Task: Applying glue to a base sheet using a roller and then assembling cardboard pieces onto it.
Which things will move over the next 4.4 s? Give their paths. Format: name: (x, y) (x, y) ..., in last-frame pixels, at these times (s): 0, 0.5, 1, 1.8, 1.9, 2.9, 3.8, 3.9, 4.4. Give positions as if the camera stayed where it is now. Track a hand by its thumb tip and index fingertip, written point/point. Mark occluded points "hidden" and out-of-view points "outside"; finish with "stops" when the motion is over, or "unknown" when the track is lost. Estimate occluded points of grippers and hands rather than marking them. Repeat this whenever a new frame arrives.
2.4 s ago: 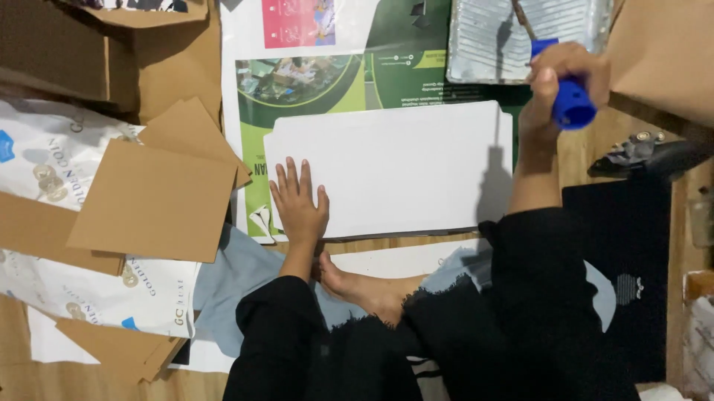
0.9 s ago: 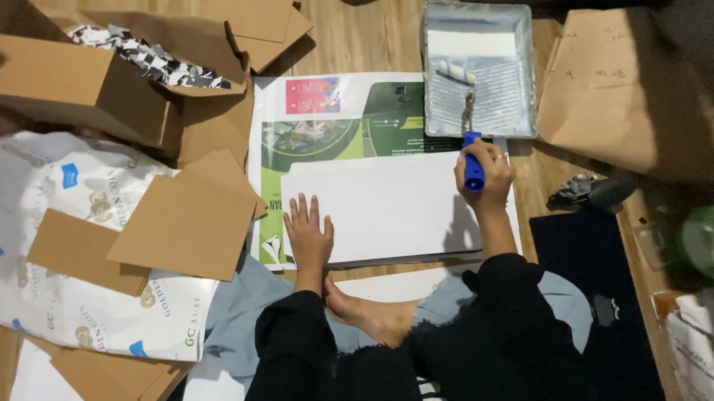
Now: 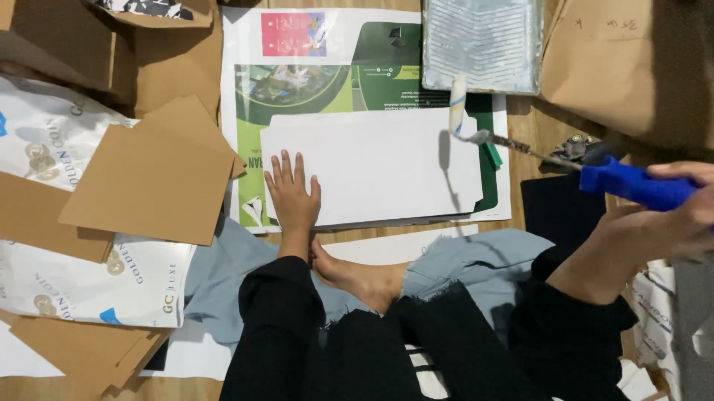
small paint roller with blue handle: (591, 178) (535, 141) (465, 105) (608, 136) (584, 136) (598, 201) (631, 223) (649, 224) (588, 244)
left hand: (313, 178)/(298, 153) (306, 177)/(287, 157) (300, 177)/(278, 154) (303, 178)/(295, 165) (303, 178)/(294, 166) (302, 178)/(287, 160) stops
right hand: (700, 198)/(672, 186) (587, 105)/(587, 116) (489, 60)/(501, 73) (670, 103)/(695, 109) (653, 109)/(684, 113) (641, 175)/(643, 192) (680, 204)/(676, 223) (709, 208)/(710, 218) (623, 240)/(664, 239)

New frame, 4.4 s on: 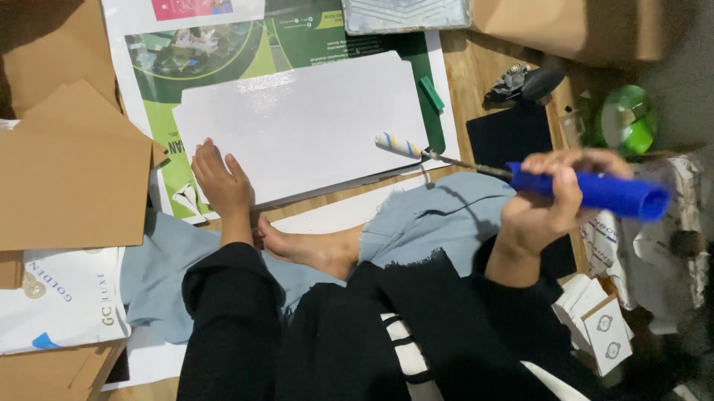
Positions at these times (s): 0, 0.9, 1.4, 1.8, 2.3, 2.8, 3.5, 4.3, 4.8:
small paint roller with blue handle: (515, 175) (477, 153) (490, 182) (493, 190) (454, 145) (357, 130) (348, 113) (303, 83) (285, 57)
left hand: (224, 157)/(211, 142) (229, 157)/(214, 144) (226, 158)/(214, 144) (225, 156)/(213, 142) (185, 165)/(183, 158) (173, 165)/(178, 165) (153, 173)/(178, 171) (116, 188)/(122, 173) (122, 177)/(128, 161)
right hand: (547, 165)/(584, 157) (485, 133)/(488, 153) (518, 175)/(525, 185) (516, 184)/(524, 195) (515, 125)/(539, 112) (365, 68)/(387, 75) (370, 53)/(374, 79) (329, 32)/(334, 45) (306, 0)/(313, 25)

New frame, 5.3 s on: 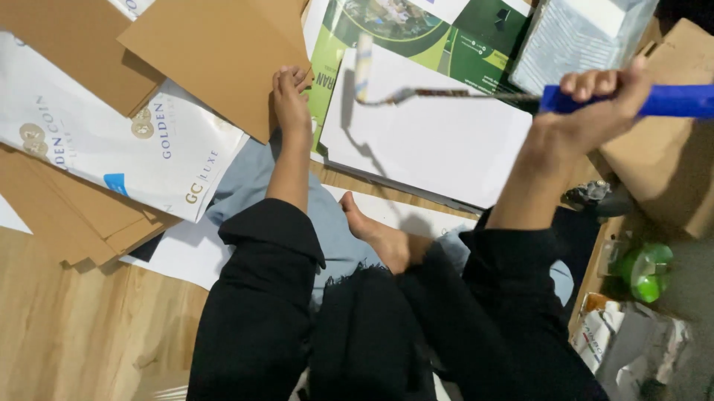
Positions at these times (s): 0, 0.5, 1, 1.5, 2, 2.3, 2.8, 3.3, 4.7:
small paint roller with blue handle: (549, 99) (525, 129) (485, 150) (531, 149) (540, 183) (547, 193) (527, 204) (649, 259) (585, 225)
left hand: (282, 71)/(296, 66) (279, 72)/(293, 65) (277, 75)/(291, 67) (288, 77)/(300, 74) (312, 84)/(312, 84) (318, 88)/(312, 85) (323, 92)/(314, 86) (312, 88)/(316, 87) (308, 83)/(312, 91)
right hand: (624, 62)/(610, 81) (593, 92)/(594, 101) (539, 110)/(548, 126) (590, 113)/(592, 133) (596, 153)/(599, 178) (601, 175)/(603, 192) (583, 191)/(584, 203) outside/(702, 270) (620, 247)/(624, 254)

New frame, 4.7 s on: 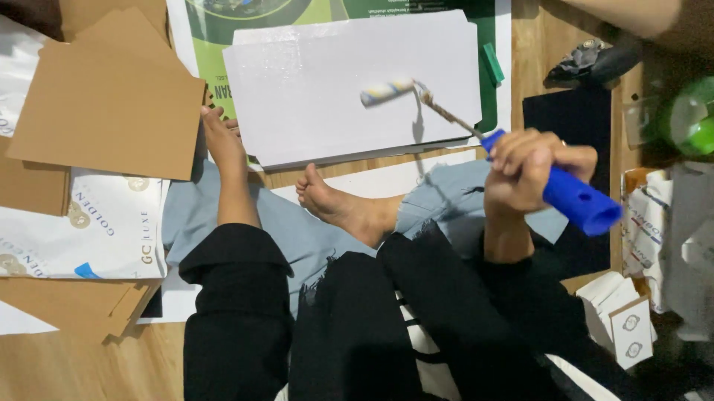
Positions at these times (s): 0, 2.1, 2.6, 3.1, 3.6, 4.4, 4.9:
small paint roller with blue handle: (494, 143) hidden hidden (621, 43) (479, 55) (517, 35) (335, 27)
left hand: (201, 111)/(221, 111) (216, 106)/(230, 108) (219, 108)/(231, 111) (217, 110)/(237, 110) (217, 110)/(242, 109) (201, 120)/(228, 115) (185, 131)/(202, 117)

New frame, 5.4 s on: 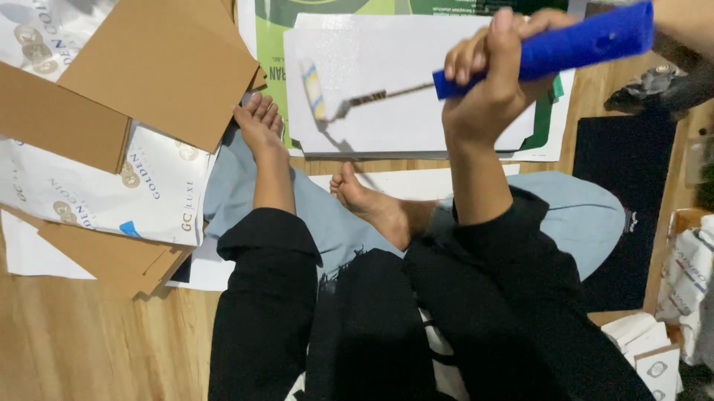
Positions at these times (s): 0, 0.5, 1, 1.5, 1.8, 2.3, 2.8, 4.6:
small paint roller with blue handle: (442, 84) (586, 133) (576, 155) (547, 156) (699, 173) (600, 169) (560, 139) (622, 110)
left hand: (233, 110)/(259, 96) (251, 100)/(274, 95) (247, 110)/(270, 106) (254, 113)/(272, 113) (268, 117)/(271, 110) (271, 114)/(274, 113) (272, 112)/(276, 112) (229, 105)/(212, 92)
right hand: (501, 21)/(521, 32) (656, 94)/(665, 108) (643, 125)/(673, 132) (604, 124)/(621, 134) outside (642, 179)/(675, 189) (544, 153)/(550, 169) (619, 98)/(641, 113)

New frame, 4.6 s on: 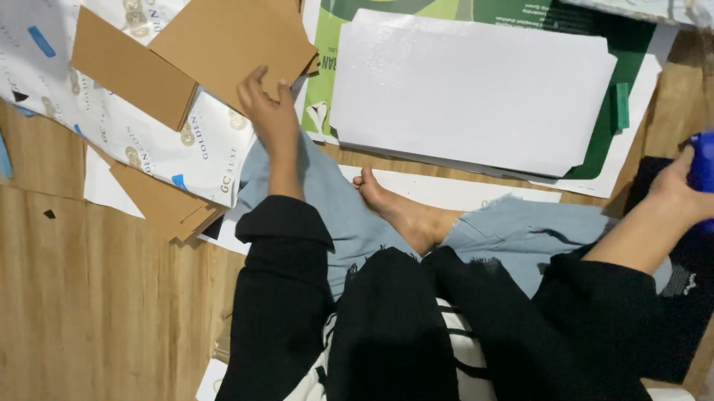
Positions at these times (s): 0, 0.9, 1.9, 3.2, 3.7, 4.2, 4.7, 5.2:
small paint roller with blue handle: (703, 156) (661, 132) stops
square brown cardboard piece: (234, 47) (221, 27) (480, 84) (466, 86) (463, 86) (462, 86) (460, 92) (456, 91)
left hand: (281, 84)/(268, 69) (227, 56)/(232, 53) (386, 104)/(387, 88) (399, 100)/(404, 93) (397, 101)/(401, 93) (397, 100)/(402, 92) stops
right hand: (701, 142)/outside (690, 151)/(671, 144) (520, 124)/(549, 93) (502, 120)/(529, 93) (500, 122)/(525, 93) stops

